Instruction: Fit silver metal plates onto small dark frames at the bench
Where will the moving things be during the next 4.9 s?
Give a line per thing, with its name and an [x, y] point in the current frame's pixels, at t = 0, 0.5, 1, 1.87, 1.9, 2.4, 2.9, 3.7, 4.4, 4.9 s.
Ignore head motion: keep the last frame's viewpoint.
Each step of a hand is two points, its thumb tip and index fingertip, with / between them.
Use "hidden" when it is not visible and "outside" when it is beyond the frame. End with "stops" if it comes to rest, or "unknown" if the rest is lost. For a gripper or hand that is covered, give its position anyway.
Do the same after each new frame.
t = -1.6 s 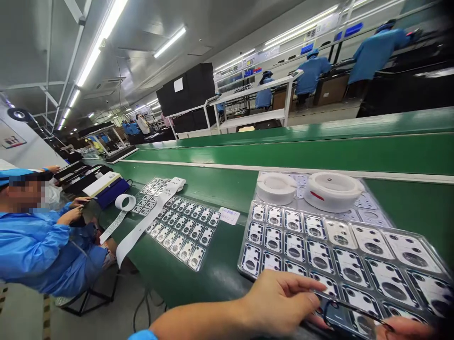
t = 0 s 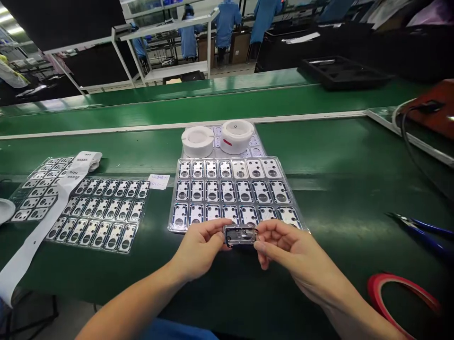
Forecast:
left hand: [231, 234]/[236, 222] [231, 235]/[236, 222] [230, 236]/[236, 223] [232, 235]/[236, 223] [232, 235]/[236, 223] [233, 234]/[237, 222] [234, 235]/[238, 223] [237, 233]/[237, 222] [237, 233]/[239, 229] [239, 237]/[241, 234]
right hand: [253, 239]/[254, 235] [251, 237]/[253, 234] [249, 237]/[252, 233] [251, 238]/[254, 234] [251, 238]/[254, 234] [250, 237]/[253, 234] [250, 237]/[254, 234] [250, 239]/[253, 235] [255, 229]/[255, 242] [253, 231]/[253, 244]

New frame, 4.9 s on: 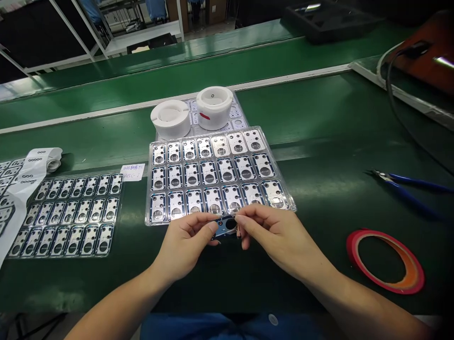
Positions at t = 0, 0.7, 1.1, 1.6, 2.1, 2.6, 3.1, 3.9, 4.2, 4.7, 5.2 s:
thin black adhesive frame: [226, 223] [218, 216] [210, 214] [213, 216] [220, 223] [221, 226] [221, 225] [216, 231] [221, 219] [217, 211] [220, 212]
silver metal plate with holes: [226, 226] [217, 220] [210, 215] [213, 217] [220, 224] [221, 227] [221, 225] [216, 231] [221, 219] [217, 212] [220, 213]
left hand: [219, 223]/[222, 218] [207, 221]/[208, 223] [197, 208]/[199, 218] [211, 221]/[208, 236] [217, 229]/[210, 244] [218, 230]/[211, 246] [224, 229]/[212, 239] [214, 228]/[209, 239] [214, 223]/[211, 243] [208, 224]/[215, 242] [211, 226]/[217, 243]
right hand: [234, 214]/[235, 228] [234, 225]/[223, 211] [222, 240]/[214, 240] [216, 239]/[224, 260] [225, 232]/[241, 258] [238, 221]/[236, 235] [231, 219]/[234, 226] [231, 225]/[231, 241] [239, 209]/[239, 227] [237, 214]/[230, 213] [230, 217]/[235, 225]

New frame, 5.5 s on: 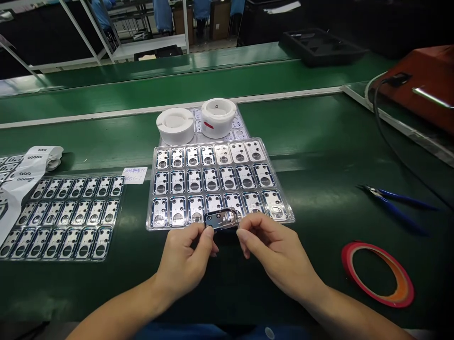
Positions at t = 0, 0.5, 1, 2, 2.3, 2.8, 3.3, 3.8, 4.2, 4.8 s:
thin black adhesive frame: [221, 218] [225, 220] [226, 221] [227, 219] [227, 220] [226, 220] [226, 219] [231, 220] [229, 222] [227, 220]
left hand: [211, 229]/[217, 251] [215, 232]/[224, 259] [216, 235]/[223, 261] [217, 236]/[225, 263] [219, 238]/[228, 266] [219, 237]/[227, 264] [215, 238]/[223, 256] [214, 238]/[223, 244] [217, 239]/[222, 254] [219, 236]/[224, 259]
right hand: [236, 229]/[240, 239] [237, 228]/[245, 227] [239, 236]/[242, 230] [238, 233]/[241, 227] [239, 232]/[240, 228] [240, 231]/[242, 229] [241, 233]/[241, 219] [241, 228]/[235, 230] [233, 233]/[239, 228] [229, 235]/[238, 222]

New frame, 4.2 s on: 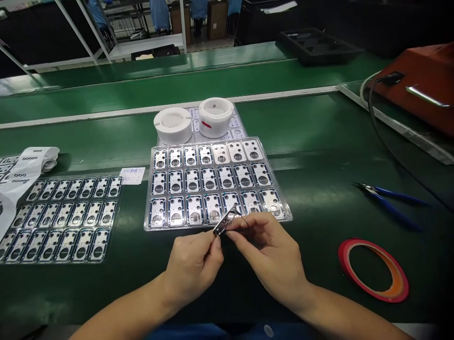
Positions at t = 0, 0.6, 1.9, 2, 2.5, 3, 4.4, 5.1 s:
thin black adhesive frame: [228, 221] [225, 220] [222, 215] [222, 213] [226, 224] [226, 232] [232, 284] [218, 250]
silver metal plate with holes: [226, 220] [225, 221] [221, 215] [222, 213] [226, 224] [226, 232] [232, 284] [218, 250]
left hand: [216, 239]/[221, 253] [217, 236]/[223, 258] [219, 232]/[227, 259] [218, 230]/[225, 260] [218, 229]/[220, 245] [224, 236]/[219, 253] [228, 249]/[223, 268] [206, 233]/[213, 249]
right hand: [231, 232]/[237, 227] [227, 234]/[237, 221] [236, 228]/[245, 213] [228, 232]/[229, 232] [228, 234]/[241, 249] [234, 232]/[248, 253] [225, 248]/[243, 268] [222, 258]/[222, 262]

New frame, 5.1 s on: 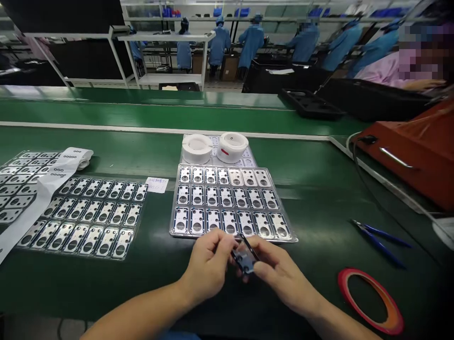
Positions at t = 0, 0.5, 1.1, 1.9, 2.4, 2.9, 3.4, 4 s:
thin black adhesive frame: [243, 255] [239, 175] hidden hidden hidden hidden hidden hidden
silver metal plate with holes: [243, 255] [239, 175] hidden hidden hidden hidden hidden hidden
left hand: [234, 238]/[237, 255] [243, 253]/[252, 258] [245, 260]/[253, 263] unknown
right hand: [249, 261]/[245, 267] [242, 167]/[240, 168] [267, 188]/[263, 193] outside [417, 306]/[422, 308] outside outside outside

